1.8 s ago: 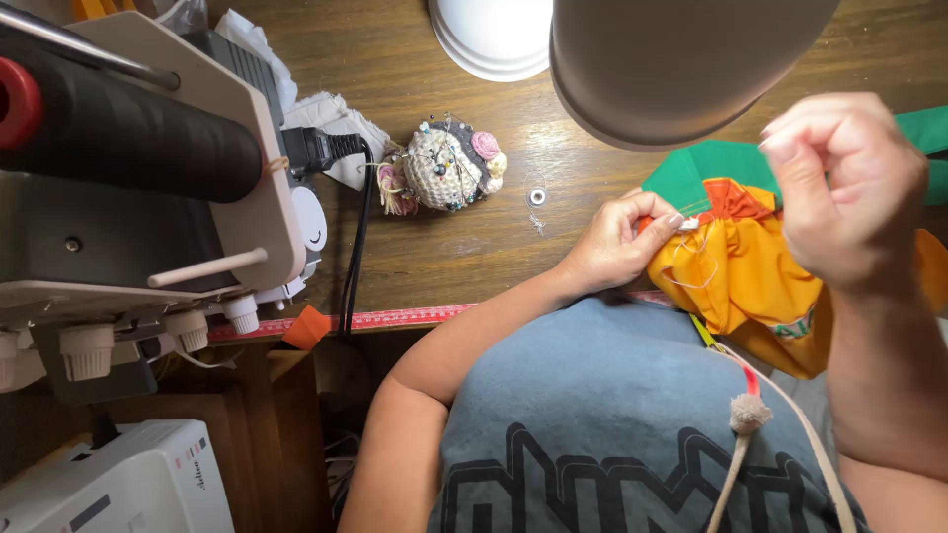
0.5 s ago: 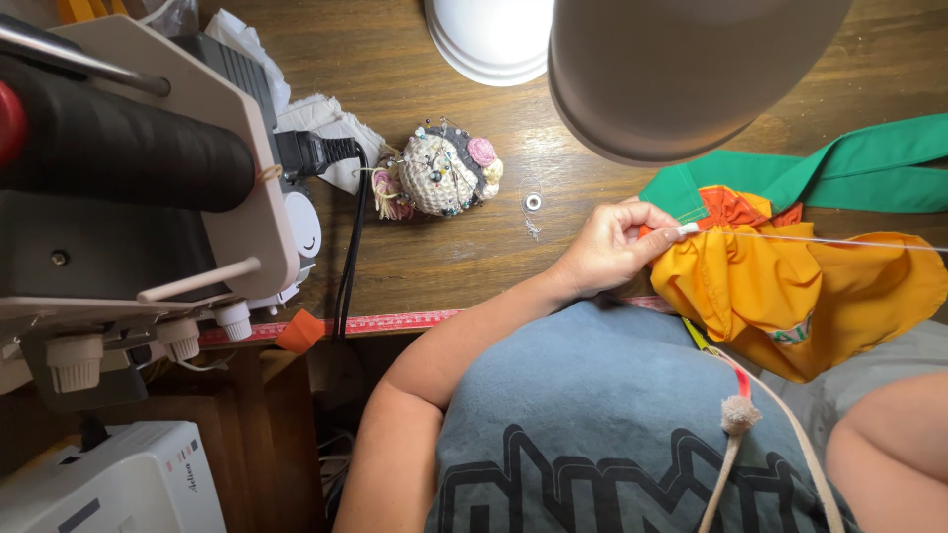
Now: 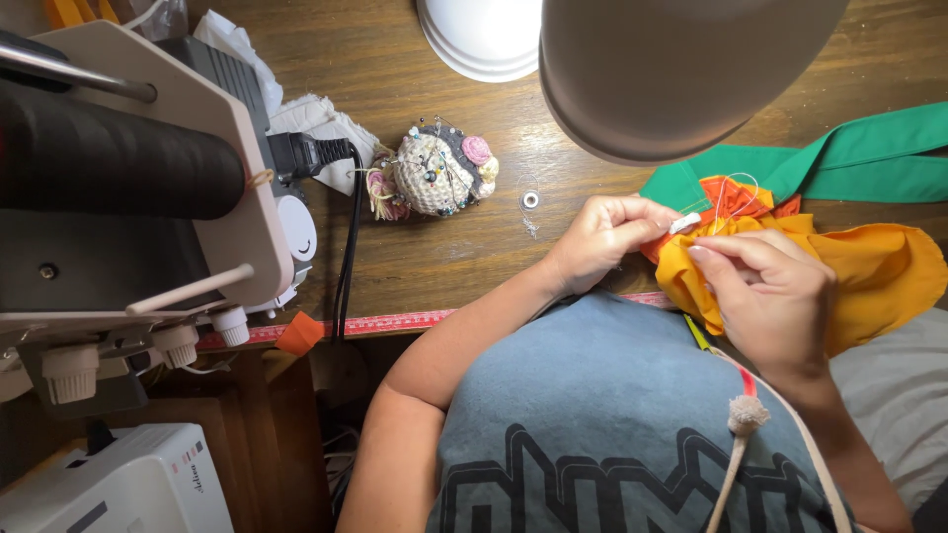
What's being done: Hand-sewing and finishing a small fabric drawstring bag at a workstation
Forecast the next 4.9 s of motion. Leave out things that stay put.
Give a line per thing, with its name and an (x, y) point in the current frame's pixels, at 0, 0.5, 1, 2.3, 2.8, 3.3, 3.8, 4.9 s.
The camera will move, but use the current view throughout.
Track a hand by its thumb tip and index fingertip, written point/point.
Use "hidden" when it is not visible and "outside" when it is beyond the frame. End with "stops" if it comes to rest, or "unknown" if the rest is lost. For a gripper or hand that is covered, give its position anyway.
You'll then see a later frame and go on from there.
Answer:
yellow drawstring bag with green strap: (778, 244) (785, 240) (782, 239) (780, 268) (768, 281) (768, 257) (772, 260) (780, 241)
sewing needle with white thread: (692, 243) (688, 236) (688, 230) (686, 229) (679, 223) hidden hidden (688, 235)
right hand: (699, 243)/(701, 242) (695, 242)/(698, 241) (692, 236)/(694, 237) (683, 238)/(700, 227) (683, 223)/(684, 220) (945, 168)/(881, 194) (867, 270)/(856, 275) (696, 242)/(701, 246)

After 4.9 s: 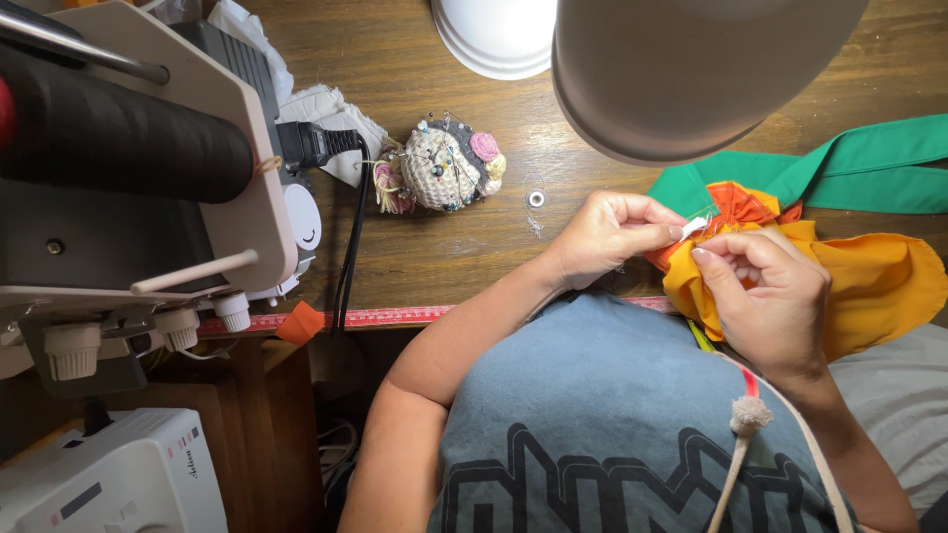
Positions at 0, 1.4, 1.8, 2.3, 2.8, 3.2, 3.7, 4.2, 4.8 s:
yellow drawstring bag with green strap: (785, 249) (805, 256) (781, 273) (773, 264) (775, 263) (793, 246) (803, 247) (801, 247) (807, 254)
sewing needle with white thread: (693, 240) (688, 216) (684, 229) (687, 233) stops
right hand: (701, 247)/(706, 251) (690, 239)/(716, 243) (691, 223)/(697, 219) unknown

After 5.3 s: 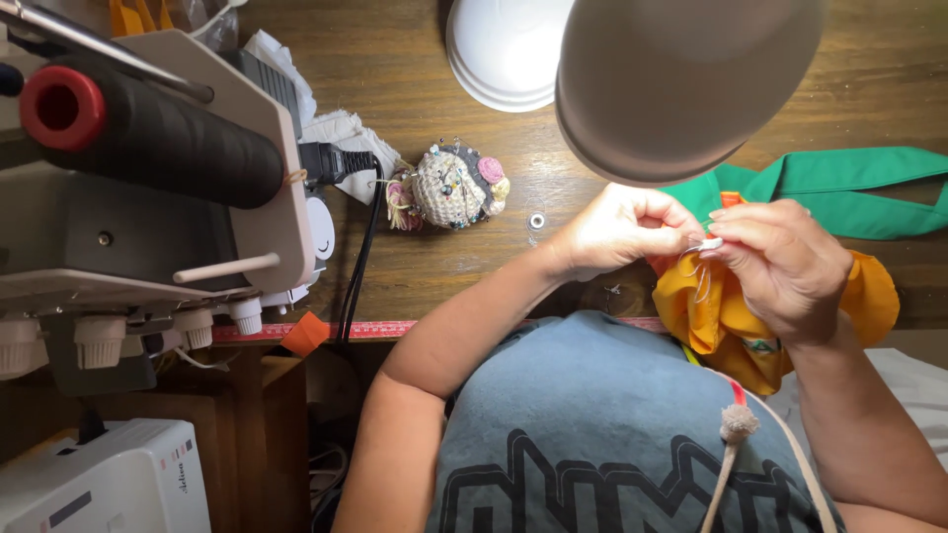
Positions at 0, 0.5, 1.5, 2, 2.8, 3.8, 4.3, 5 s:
yellow drawstring bag with green strap: (748, 303) (746, 307) (704, 263) (704, 258) (701, 269) (706, 264) (707, 262) (696, 256)
sewing needle with white thread: (704, 241) (699, 243) (690, 195) (693, 188) (671, 196) (662, 201) (658, 200) (668, 197)
left hand: (694, 241)/(696, 246) (692, 249)/(691, 239) (667, 200)/(667, 177) (665, 200)/(660, 184) (662, 207)/(662, 187) (649, 266)/(644, 248) (651, 214)/(642, 185) (655, 207)/(651, 189)
right hand: (716, 238)/(718, 230) (702, 245)/(708, 240) (706, 162)/(722, 177) (716, 173)/(719, 177) (686, 178)/(700, 200) (674, 194)/(682, 193) (666, 199)/(657, 178) (697, 184)/(697, 182)

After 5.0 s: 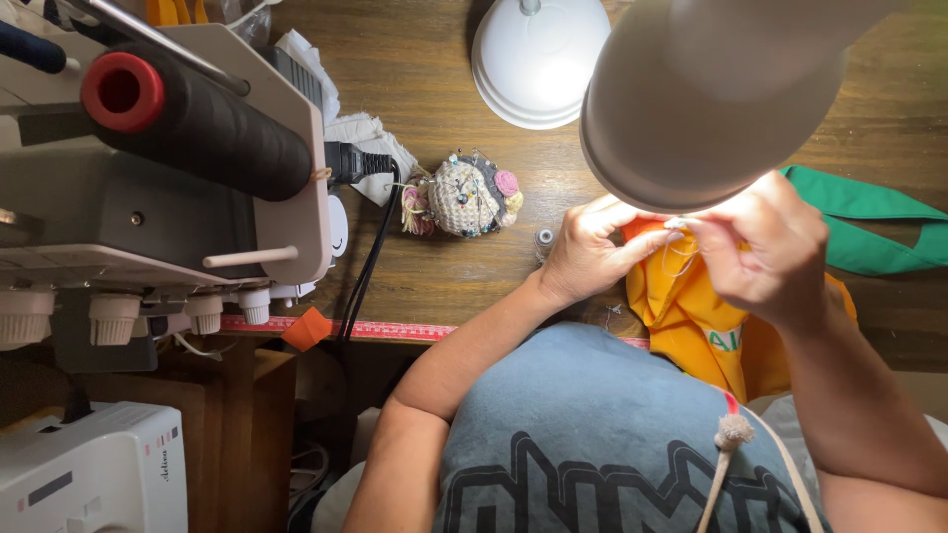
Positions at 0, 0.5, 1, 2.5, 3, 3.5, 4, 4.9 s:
yellow drawstring bag with green strap: (704, 281) (730, 277) (726, 281) (701, 304) (710, 304) (731, 294) (739, 301) (726, 297)
sewing needle with white thread: (681, 222) hidden hidden (674, 238) (670, 238) (800, 230) hidden hidden
left hand: (667, 231)/(664, 213) (655, 245)/(654, 213) (650, 231)/(656, 218) (661, 238)/(669, 231) (658, 246)/(660, 247) (657, 248)/(655, 254) (657, 255)/(657, 251) (671, 235)/(669, 209)

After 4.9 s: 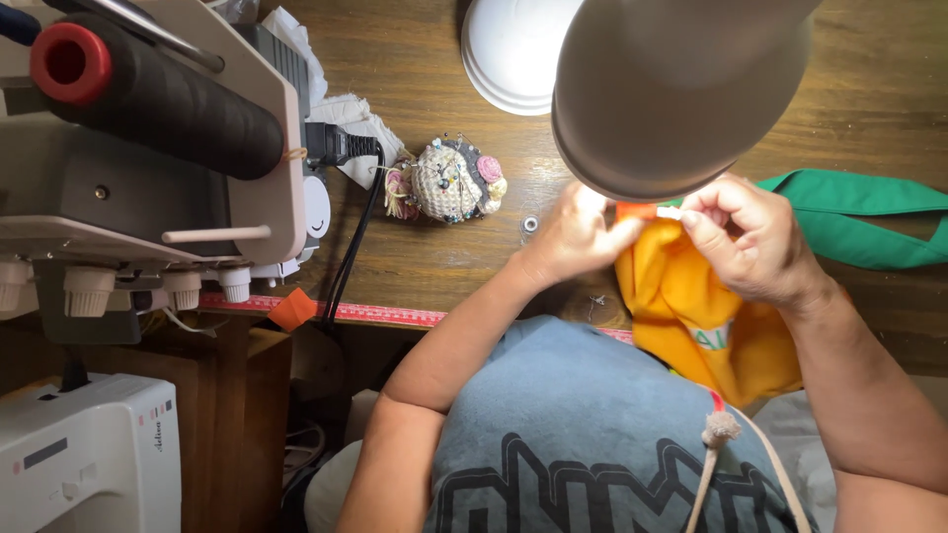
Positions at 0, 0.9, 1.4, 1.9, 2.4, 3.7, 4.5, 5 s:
yellow drawstring bag with green strap: (704, 289) (689, 287) (686, 291) (715, 261) (725, 246) (746, 250) (743, 251) (743, 256)
left hand: (652, 224)/(652, 197) (664, 205)/(653, 170) (657, 200)/(649, 170) (672, 180)/(665, 151) (671, 163)/(662, 134) (679, 166)/(671, 139) stops
right hand: (686, 213)/(691, 221) (682, 185)/(688, 205) (680, 184)/(688, 220) (780, 134)/(772, 140) (789, 139)/(800, 144) (781, 116)/(796, 158) (763, 131)/(784, 149) (741, 143)/(784, 157)

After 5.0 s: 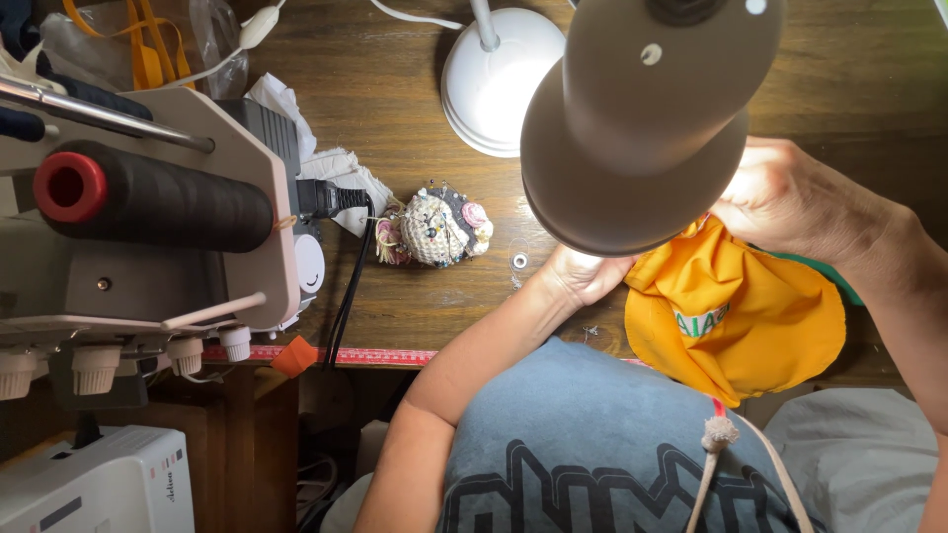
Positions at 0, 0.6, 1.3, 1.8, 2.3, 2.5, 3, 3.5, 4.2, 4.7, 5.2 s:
yellow drawstring bag with green strap: (729, 289) (731, 293) (735, 269) (729, 285) (703, 311) (711, 309) (728, 290) (738, 294) stops
sewing needle with white thread: hidden hidden (616, 301) (738, 409) (678, 223) (713, 243) (818, 299) hidden hidden hidden hidden
left hand: (654, 203)/(645, 178) (662, 206)/(655, 181) (672, 210)/(668, 182) (675, 223)/(670, 198) (677, 228)/(672, 203) (679, 229)/(675, 203) (675, 227)/(671, 204) (680, 232)/(675, 209) (670, 223)/(665, 199) stops
right hand: (716, 181)/(758, 195) (708, 185)/(758, 202) (652, 316)/(625, 312) (777, 457)/(769, 448) (704, 208)/(695, 224) (724, 186)/(720, 223) (869, 302)/(813, 329) (934, 528)/outside (692, 197)/(676, 197) stops

